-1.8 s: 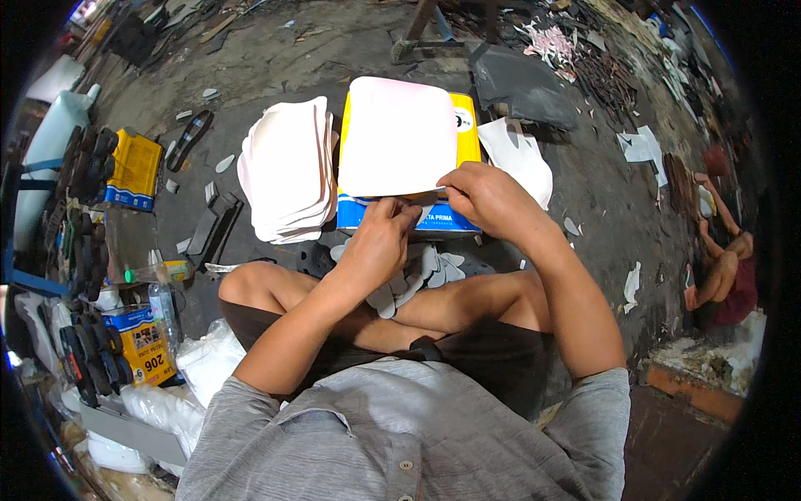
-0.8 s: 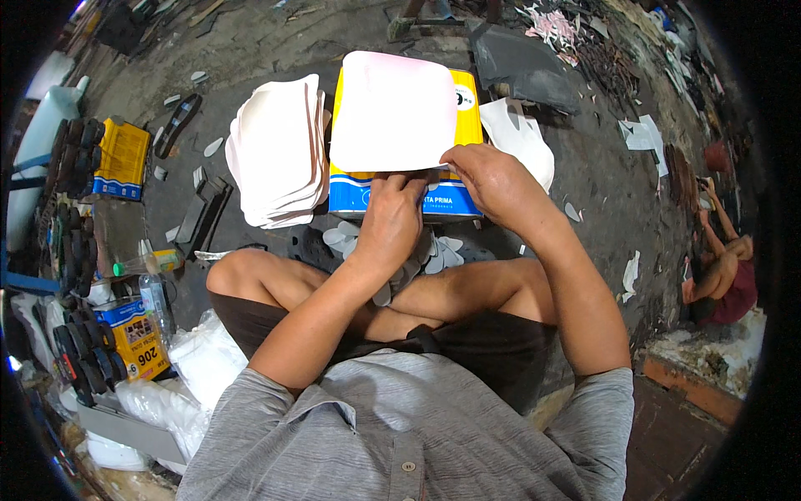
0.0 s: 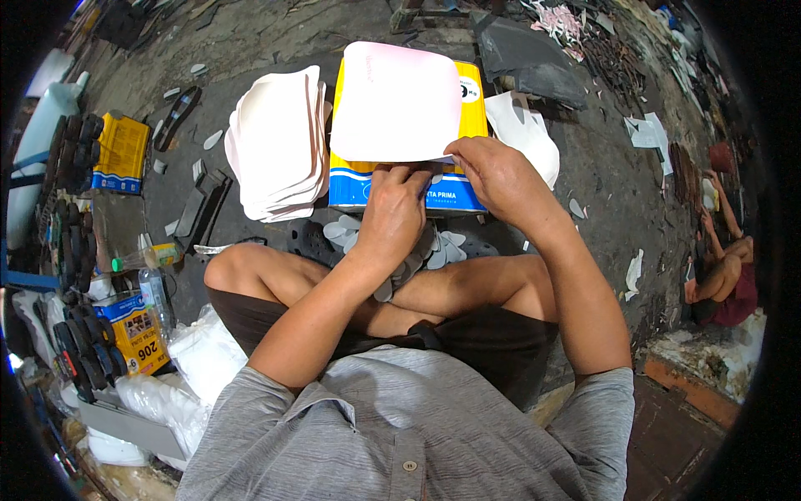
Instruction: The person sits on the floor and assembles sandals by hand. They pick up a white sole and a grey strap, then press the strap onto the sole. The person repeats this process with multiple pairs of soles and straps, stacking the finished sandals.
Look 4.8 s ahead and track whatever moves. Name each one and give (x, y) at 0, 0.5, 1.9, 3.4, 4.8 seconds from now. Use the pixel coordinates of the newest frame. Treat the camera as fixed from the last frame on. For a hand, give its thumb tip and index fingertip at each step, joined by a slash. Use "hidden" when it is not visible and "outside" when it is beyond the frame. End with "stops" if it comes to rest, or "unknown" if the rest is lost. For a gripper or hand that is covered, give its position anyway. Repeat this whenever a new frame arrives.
pinkish-white sole sheet: (397, 103) (396, 115) (512, 46) (460, 2) (397, 97)
left hand: (418, 192)/(429, 171) (428, 210)/(426, 190) (410, 268)/(418, 247) (435, 172)/(415, 152) (437, 187)/(433, 175)
right hand: (461, 159)/(457, 151) (452, 187)/(445, 176) (646, 9)/outside outside (459, 154)/(457, 147)

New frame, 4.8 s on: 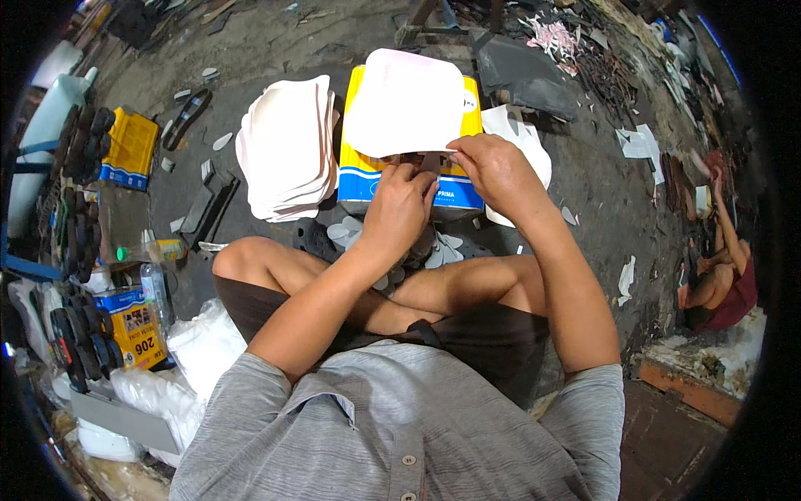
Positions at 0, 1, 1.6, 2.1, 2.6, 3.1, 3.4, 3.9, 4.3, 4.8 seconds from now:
pinkish-white sole sheet: (404, 104) (405, 114) (406, 118) (413, 119) (424, 110) (528, 106) (520, 155) stops
pinkish-white sole sheet: (283, 140) (283, 140) (283, 140) (283, 140) (283, 140) (283, 140) (285, 127) (190, 82) (392, 45) (403, 129)
grey teardrop strap piece: hidden hidden hidden hidden hidden (526, 64) (509, 126) stops
grey teardrop strap piece: (431, 165) (430, 169) hidden hidden hidden (536, 153) (506, 184) stops
left hand: (437, 189)/(433, 178) (442, 184)/(436, 177) (437, 205)/(432, 189) (414, 191)/(432, 173) (407, 152)/(433, 134) (319, 142)/(297, 131) (272, 142)/(272, 142) (160, 102)/(161, 79) (326, 74)/(318, 57) (351, 181)/(334, 166)
right hand: (457, 157)/(456, 152) (452, 165)/(449, 160) (445, 181)/(443, 174) (449, 198)/(440, 185) (445, 197)/(439, 185) (538, 178)/(541, 171) (383, 172)/(378, 156) (296, 130)/(263, 148) (459, 52)/(484, 20) (410, 232)/(417, 228)

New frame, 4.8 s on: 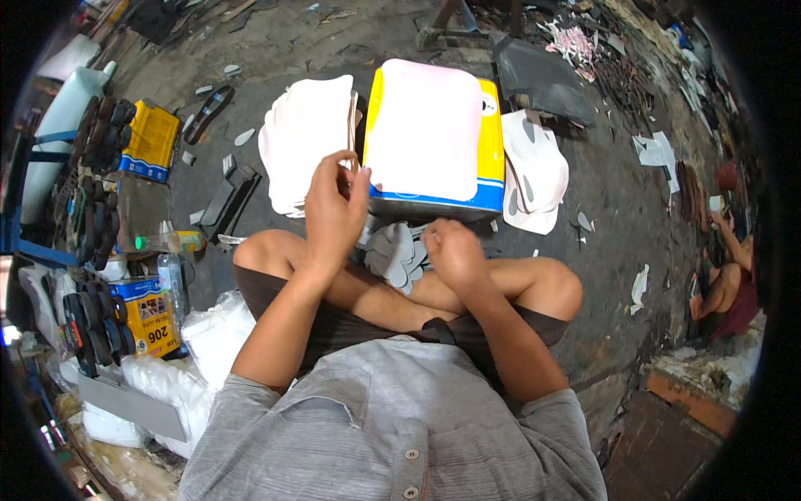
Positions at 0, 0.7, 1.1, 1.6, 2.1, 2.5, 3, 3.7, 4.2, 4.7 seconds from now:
pinkish-white sole sheet: (425, 130) (425, 130) (425, 130) (424, 126) (426, 114) (435, 103) (439, 100) (422, 109) (423, 112) (423, 125)
grey teardrop strap piece: hidden (424, 272) (430, 267) (437, 238) (447, 171) (459, 146) (459, 146) (451, 162) (449, 172) (451, 184)
left hand: (373, 179)/(357, 164) (412, 272)/(415, 260) (417, 266)/(411, 254) (430, 244)/(425, 240) (455, 195)/(448, 180) (410, 153)/(432, 134) (394, 144)/(421, 122) (431, 188)/(449, 167) (443, 192)/(443, 173) (448, 206)/(445, 192)
right hand: (429, 231)/(436, 228) (430, 267)/(433, 254) (439, 256)/(440, 244) (461, 194)/(465, 182) (477, 170)/(465, 154) (476, 154)/(464, 140) (482, 142)/(467, 130) (474, 134)/(472, 129) (480, 149)/(479, 145) (475, 173)/(473, 166)

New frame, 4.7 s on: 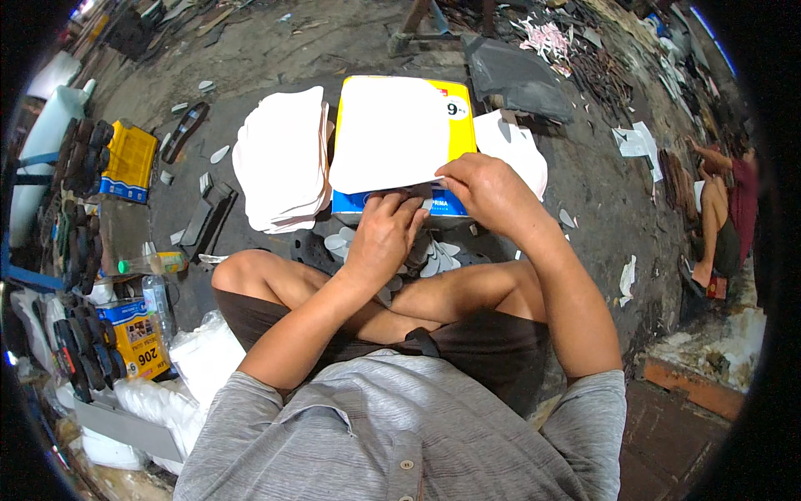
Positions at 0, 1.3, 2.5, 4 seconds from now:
pinkish-white sole sheet: (392, 134) (390, 128) (391, 150) (401, 129)
left hand: (422, 214)/(418, 200) (428, 209)/(422, 196) (417, 238)/(418, 217) (406, 239)/(397, 236)
right hand: (447, 180)/(445, 172) (454, 172)/(452, 165) (441, 221)/(433, 208) (388, 149)/(405, 142)

